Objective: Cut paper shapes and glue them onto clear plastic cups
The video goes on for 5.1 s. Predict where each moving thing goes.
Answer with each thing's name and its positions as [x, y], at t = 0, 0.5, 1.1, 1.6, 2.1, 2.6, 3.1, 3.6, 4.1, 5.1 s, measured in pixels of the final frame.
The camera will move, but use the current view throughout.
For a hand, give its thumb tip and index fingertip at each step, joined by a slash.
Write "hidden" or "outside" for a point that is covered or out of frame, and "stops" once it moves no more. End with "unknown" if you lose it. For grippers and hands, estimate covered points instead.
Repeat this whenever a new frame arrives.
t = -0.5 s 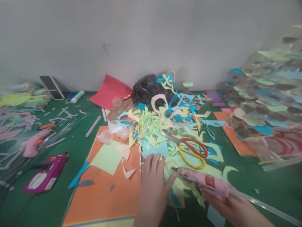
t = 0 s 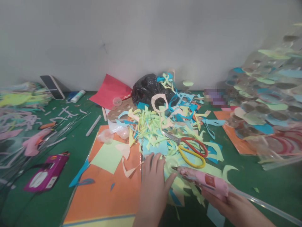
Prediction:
pink hot glue gun: [209, 181] [211, 182] [213, 183] [219, 184] [211, 177] [212, 176] [211, 178] [232, 175] [227, 165] [220, 149]
clear plastic cup: [122, 132] [122, 132] [122, 132] [122, 132] [122, 132] [122, 132] [122, 132] [122, 132] [122, 132] [116, 142]
left hand: [170, 172]/[166, 164] [170, 172]/[166, 164] [170, 172]/[166, 163] [171, 173]/[166, 163] [171, 172]/[165, 163] [171, 172]/[165, 162] [171, 172]/[166, 163] [170, 178]/[165, 163] [122, 152]/[119, 144] [120, 145]/[111, 136]

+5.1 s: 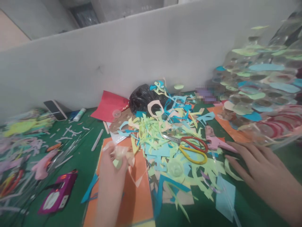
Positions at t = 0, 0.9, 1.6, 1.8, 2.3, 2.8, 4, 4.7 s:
clear plastic cup: [121, 151] [123, 145] [154, 166] [173, 171] [177, 170] stops
left hand: [125, 153]/[116, 146] [128, 148]/[121, 139] [156, 173]/[154, 169] [170, 180]/[169, 174] [173, 178]/[175, 171] [173, 175]/[174, 168] [168, 179]/[168, 161] [171, 176]/[168, 161]

